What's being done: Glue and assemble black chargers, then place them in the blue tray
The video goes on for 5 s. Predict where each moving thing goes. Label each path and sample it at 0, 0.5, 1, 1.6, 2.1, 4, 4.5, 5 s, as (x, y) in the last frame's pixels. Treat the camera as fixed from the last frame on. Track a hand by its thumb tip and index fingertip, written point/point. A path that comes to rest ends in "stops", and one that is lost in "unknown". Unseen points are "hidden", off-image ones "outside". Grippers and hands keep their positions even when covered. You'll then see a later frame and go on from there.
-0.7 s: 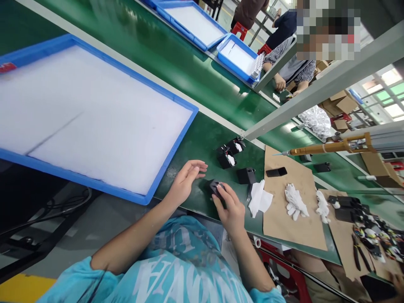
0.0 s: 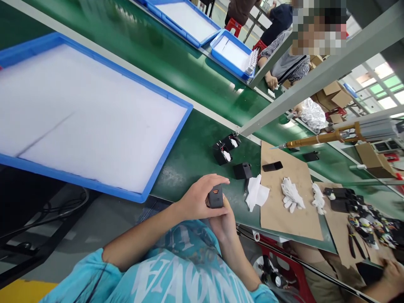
black charger: (215, 198) (213, 196) (212, 187) (212, 191) (210, 192) hidden (49, 26) (39, 23)
left hand: (229, 211)/(230, 182) (226, 211)/(222, 184) (214, 200)/(215, 178) (206, 195)/(215, 183) (210, 195)/(208, 182) unknown
right hand: (220, 193)/(209, 188) (217, 194)/(204, 188) (218, 194)/(217, 185) (214, 206)/(218, 199) (220, 211)/(219, 191) unknown

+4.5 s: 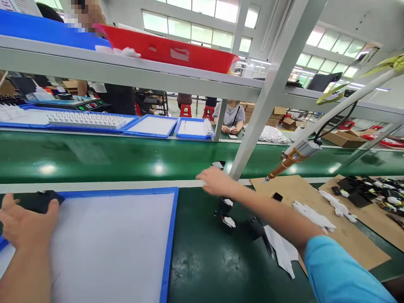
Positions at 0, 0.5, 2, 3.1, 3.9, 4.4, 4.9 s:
black charger: (45, 201) (31, 202) (38, 201) (57, 208) stops
black charger: (218, 165) (218, 165) (196, 166) (183, 217) (189, 272) (195, 287) (204, 286)
left hand: (65, 194)/(19, 185) (55, 198)/(15, 189) (60, 197)/(12, 195) (242, 258)/(246, 266) (220, 295)/(217, 271) outside/(217, 268) outside/(227, 282)
right hand: (205, 187)/(198, 181) (215, 163)/(216, 159) (192, 175)/(185, 164) (262, 244)/(241, 222) (236, 283)/(228, 270) (238, 274)/(223, 278) unknown

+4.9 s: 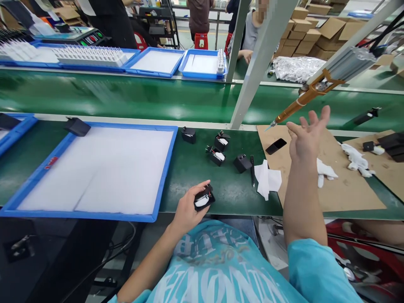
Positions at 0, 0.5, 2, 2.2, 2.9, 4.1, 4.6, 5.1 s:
black charger: (204, 199) (206, 193) (205, 193) (208, 191) (207, 186) (203, 190) (208, 186) (186, 181)
gold glue dispenser with blue nozzle: (295, 106) (293, 104) (264, 163) (259, 164) (261, 163) (263, 164) (265, 165) (272, 168)
left hand: (208, 203)/(205, 190) (212, 197)/(206, 183) (213, 195)/(206, 182) (216, 194)/(209, 181) (213, 191)/(210, 180) (207, 188)/(212, 180) (212, 188)/(212, 180) (179, 165)/(185, 165)

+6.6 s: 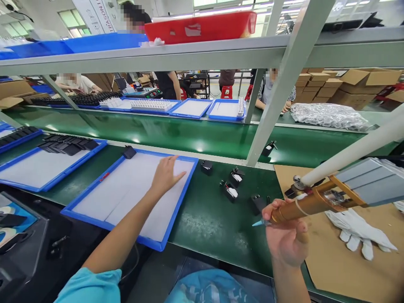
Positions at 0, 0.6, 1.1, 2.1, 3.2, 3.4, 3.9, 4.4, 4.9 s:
black charger: (170, 186) (165, 179) stops
black charger: (206, 167) (204, 210) (210, 219) (214, 224) (211, 220) (215, 219) (221, 217) (223, 218) (201, 218)
gold glue dispenser with blue nozzle: (295, 209) (296, 210) (285, 205) (265, 199) (267, 204) (273, 203) (276, 205) (281, 207) (286, 207)
left hand: (187, 172)/(182, 158) (200, 216)/(213, 202) (205, 215)/(206, 204) (219, 229)/(216, 213) (215, 221)/(216, 206) (213, 209)/(219, 203) (221, 218)/(223, 212) (222, 217)/(220, 211) (198, 199)/(205, 202)
right hand: (305, 223)/(286, 203) (304, 222)/(287, 202) (287, 215)/(276, 193) (268, 209)/(254, 188) (278, 214)/(258, 199) (283, 214)/(265, 200) (285, 214)/(268, 200) (292, 216)/(275, 197) (294, 217)/(278, 201)

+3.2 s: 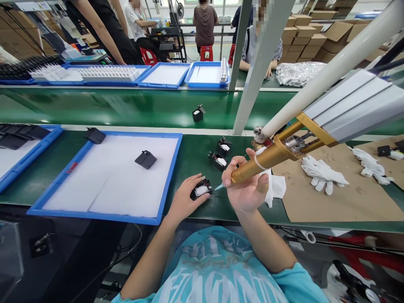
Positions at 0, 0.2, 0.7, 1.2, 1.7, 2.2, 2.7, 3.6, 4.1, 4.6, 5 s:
black charger: (146, 159) (146, 159) (146, 159) (146, 159) (146, 159) (146, 159) (146, 159) (111, 133) (110, 135) stops
black charger: (201, 190) (205, 189) (211, 186) (213, 187) (190, 190) (172, 195) (171, 191) (94, 134) (101, 136) stops
black charger: (198, 114) (198, 114) (198, 114) (198, 114) (198, 114) (198, 114) (198, 114) (198, 114) (116, 86) (158, 121) (201, 190)
gold glue dispenser with blue nozzle: (255, 165) (261, 163) (263, 165) (268, 166) (272, 165) (270, 165) (270, 166) (274, 167) (277, 168) (280, 169) (283, 170)
left hand: (206, 191)/(205, 177) (202, 181)/(208, 174) (211, 187)/(213, 181) (212, 186)/(210, 181) (185, 173)/(193, 175) (166, 176)/(178, 177) (165, 181)/(172, 173) (117, 137)/(114, 129) (132, 115)/(122, 104) (162, 129)/(160, 123) (199, 195)/(198, 189)
right hand: (266, 173)/(246, 162) (270, 172)/(252, 162) (272, 171)/(255, 162) (278, 172)/(262, 158) (279, 173)/(264, 161) (275, 172)/(264, 154) (276, 173)/(265, 153) (285, 170)/(269, 154) unknown

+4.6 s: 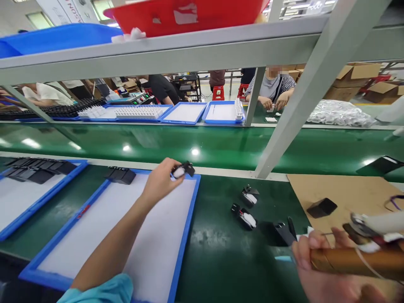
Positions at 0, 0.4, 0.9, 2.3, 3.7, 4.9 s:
black charger: (182, 171) (225, 263) (234, 272) (232, 279) (239, 272) (231, 263)
gold glue dispenser with blue nozzle: (353, 262) (372, 278) (376, 296) (349, 293) outside (356, 293)
left hand: (183, 175)/(181, 167) (224, 270)/(222, 259) (248, 297)/(246, 262) (236, 286)/(233, 256) (255, 291)/(245, 274) (234, 267)/(241, 240)
right hand: (378, 282)/(330, 237) outside/(347, 252) outside/(356, 279) outside/(312, 255) outside/(299, 274) outside/(329, 268)

